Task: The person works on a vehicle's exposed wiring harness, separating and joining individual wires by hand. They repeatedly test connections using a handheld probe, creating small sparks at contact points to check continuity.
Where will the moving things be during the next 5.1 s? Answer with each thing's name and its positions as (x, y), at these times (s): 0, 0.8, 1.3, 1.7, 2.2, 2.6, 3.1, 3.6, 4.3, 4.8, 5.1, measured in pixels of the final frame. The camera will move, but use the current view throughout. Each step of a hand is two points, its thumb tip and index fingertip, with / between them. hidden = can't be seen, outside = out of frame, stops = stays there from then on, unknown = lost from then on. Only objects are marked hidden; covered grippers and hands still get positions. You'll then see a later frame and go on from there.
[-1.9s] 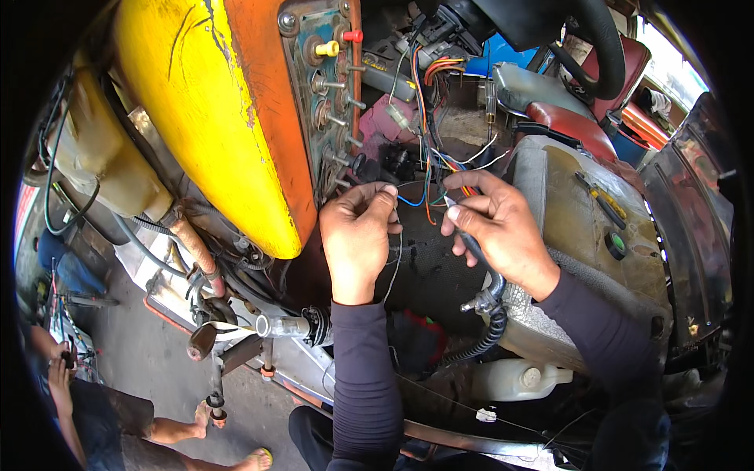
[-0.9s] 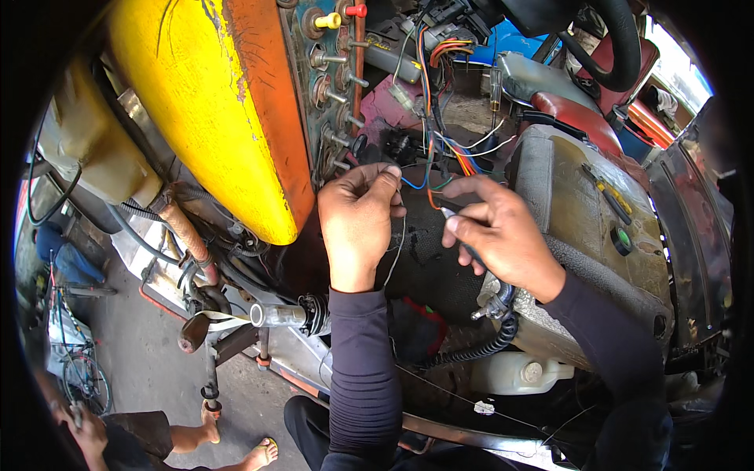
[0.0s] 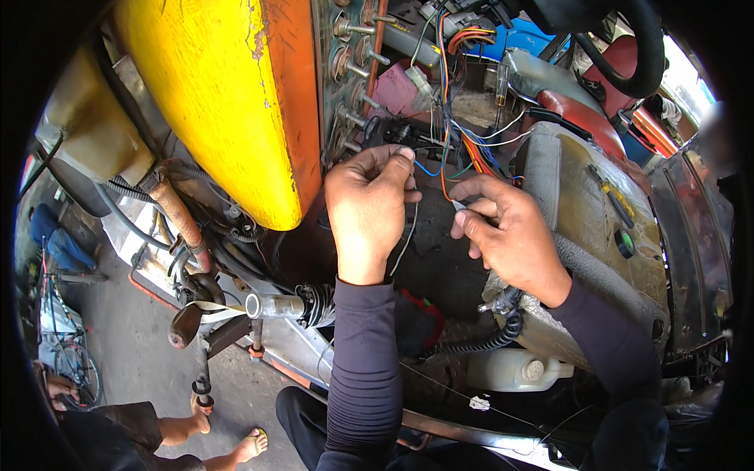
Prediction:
black test light probe with coiled cord: (489, 247) (565, 6) outside outside (544, 227) (540, 222) (534, 219) (526, 245) (518, 236) (508, 274) (497, 264)
right hand: (460, 216)/(452, 192) outside outside outside (503, 177)/(497, 161) (484, 177)/(481, 161) (482, 176)/(483, 165) (487, 197)/(484, 172) (480, 187)/(481, 174) (475, 229)/(472, 200) (457, 217)/(457, 193)

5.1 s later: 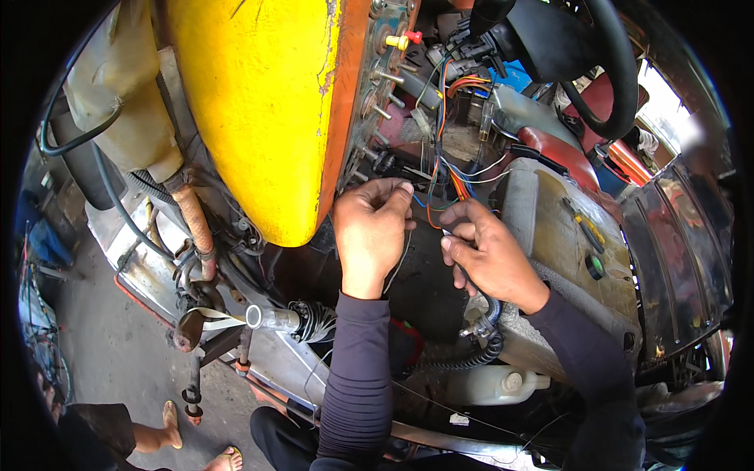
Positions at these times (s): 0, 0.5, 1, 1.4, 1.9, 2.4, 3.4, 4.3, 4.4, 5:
black test light probe with coiled cord: (478, 286) (476, 280) (474, 279) (477, 294) (558, 84) (559, 213) (503, 258) (494, 260) (495, 257) (506, 275)
black column lever with round knob: (492, 8) (492, 8) (492, 8) (492, 8) (488, 10) (477, 12) stops
left hand: (406, 183)/(409, 189) (406, 183)/(409, 187) (402, 187)/(405, 191) (394, 187)/(397, 190) (399, 186)/(404, 188) (389, 186)/(394, 187) (398, 183)/(401, 186) stops
right hand: (444, 244)/(444, 223) (444, 243)/(447, 227) (446, 241)/(449, 231) (447, 257)/(444, 238) (493, 24)/outside (552, 133)/(514, 146) (472, 215)/(459, 193) (464, 214)/(456, 201) (465, 213)/(457, 199) (480, 239)/(466, 205)

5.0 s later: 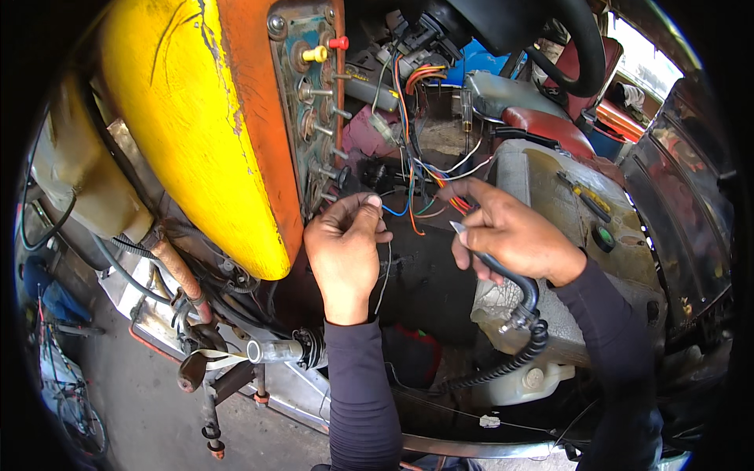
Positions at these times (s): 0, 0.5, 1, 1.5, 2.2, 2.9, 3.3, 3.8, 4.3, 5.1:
black test light probe with coiled cord: (503, 270) (496, 259) (489, 289) (472, 296) (474, 285) (511, 249) (500, 264) (510, 259) (510, 267) (491, 314)
blue wire: (398, 213) (389, 217) (379, 221) (371, 225) (378, 223) (395, 211) (394, 185) (396, 200) (393, 210) (423, 233)
left hand: (373, 199)/(378, 199) (372, 199)/(377, 199) (374, 198)/(378, 198) (375, 197)/(379, 197) (373, 198)/(378, 199) (369, 200)/(374, 200) (374, 200)/(378, 201) (369, 207)/(377, 207) (369, 215)/(377, 215) (374, 230)/(371, 236)
right hand: (468, 237)/(448, 204) (457, 220)/(450, 206) (453, 257)/(439, 232) (445, 268)/(432, 235) (443, 248)/(434, 234) (485, 204)/(472, 177) (470, 224)/(460, 214) (474, 217)/(461, 213) (477, 225)/(462, 218) (450, 275)/(441, 286)

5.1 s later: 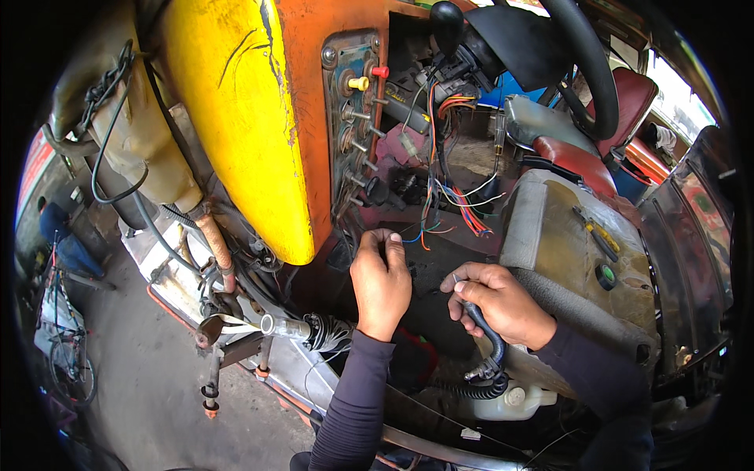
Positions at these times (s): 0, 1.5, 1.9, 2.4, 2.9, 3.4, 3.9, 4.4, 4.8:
black test light probe with coiled cord: (485, 327) (440, 314) (450, 310) (520, 280) (530, 266) (514, 275) (516, 272) (514, 73) (532, 180)
thin grey lead wire: (391, 277) (396, 276) (401, 278) (397, 279) (417, 267) (445, 254) (451, 247) (447, 249) (434, 249)
left hand: (393, 235)/(390, 240) (406, 238)/(404, 237) (408, 242)/(405, 240) (404, 245)/(408, 236) (430, 242)/(429, 233) (450, 240)/(446, 221) (456, 237)/(456, 222) (455, 240)/(455, 226) (440, 238)/(440, 225)
right hand: (453, 286)/(445, 295) (420, 279)/(418, 280) (435, 265)/(432, 263) (526, 225)/(509, 228) (506, 220)/(491, 224) (491, 235)/(480, 223) (492, 234)/(480, 224) (441, 38)/(452, 4) (500, 123)/(477, 120)

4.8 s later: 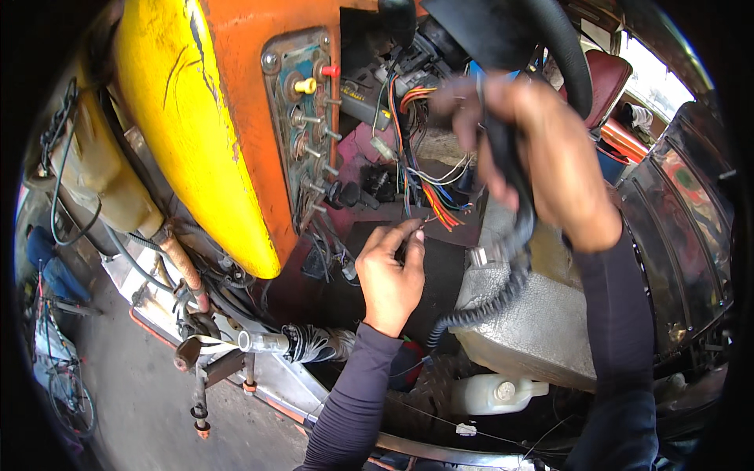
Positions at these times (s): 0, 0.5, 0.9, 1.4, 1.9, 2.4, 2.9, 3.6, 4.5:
black test light probe with coiled cord: (509, 171) (480, 273) (475, 265) (472, 272) (468, 269) (466, 267) (466, 267) hidden (468, 277)
thin grey lead wire: (412, 247) (413, 240) (413, 242) (410, 242) (411, 243) (411, 243) (409, 245) (396, 241) (391, 241)
left hand: (419, 236)/(417, 222) (413, 236)/(412, 224) (413, 237)/(411, 225) (411, 234)/(408, 223) (412, 236)/(410, 225) (411, 240)/(410, 228) (410, 240)/(409, 228) (397, 238)/(396, 228) (392, 238)/(392, 228)
right hand: (470, 112)/(446, 110) (451, 231)/(450, 215) (447, 225)/(447, 214) (442, 233)/(441, 212) (435, 230)/(437, 211) (437, 229)/(440, 213) (439, 224)/(438, 211) unknown

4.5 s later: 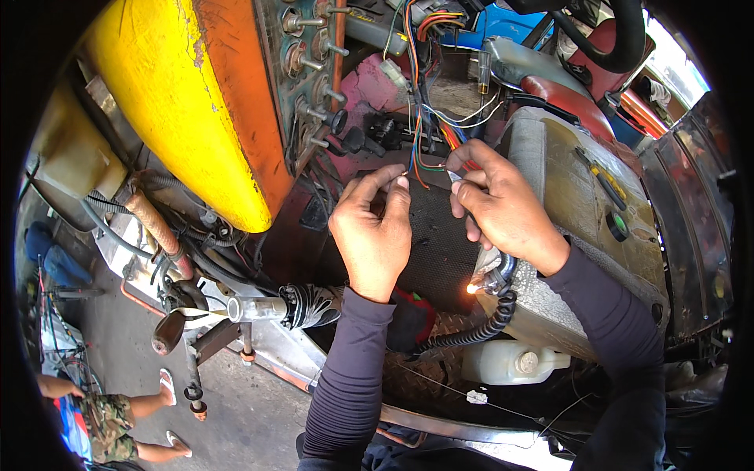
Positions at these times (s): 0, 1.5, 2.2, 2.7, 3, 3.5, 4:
black test light probe with coiled cord: (489, 231) (514, 225) (511, 228) (484, 144) (482, 117) (498, 127) (468, 117)
thin grey lead wire: (398, 188) (410, 191) (378, 244) (384, 196) (384, 178) (403, 156) (399, 156)
left hand: (400, 184)/(399, 173) (439, 183)/(431, 156) (388, 155)/(391, 152) (395, 167)/(397, 161) (400, 158)/(407, 155) (405, 143)/(404, 135) (408, 139)/(411, 137)
right hand: (456, 186)/(452, 174) (482, 172)/(476, 169) (466, 182)/(461, 179) (419, 141)/(410, 124) (418, 154)/(404, 141) (416, 127)/(426, 123) (449, 124)/(422, 114)

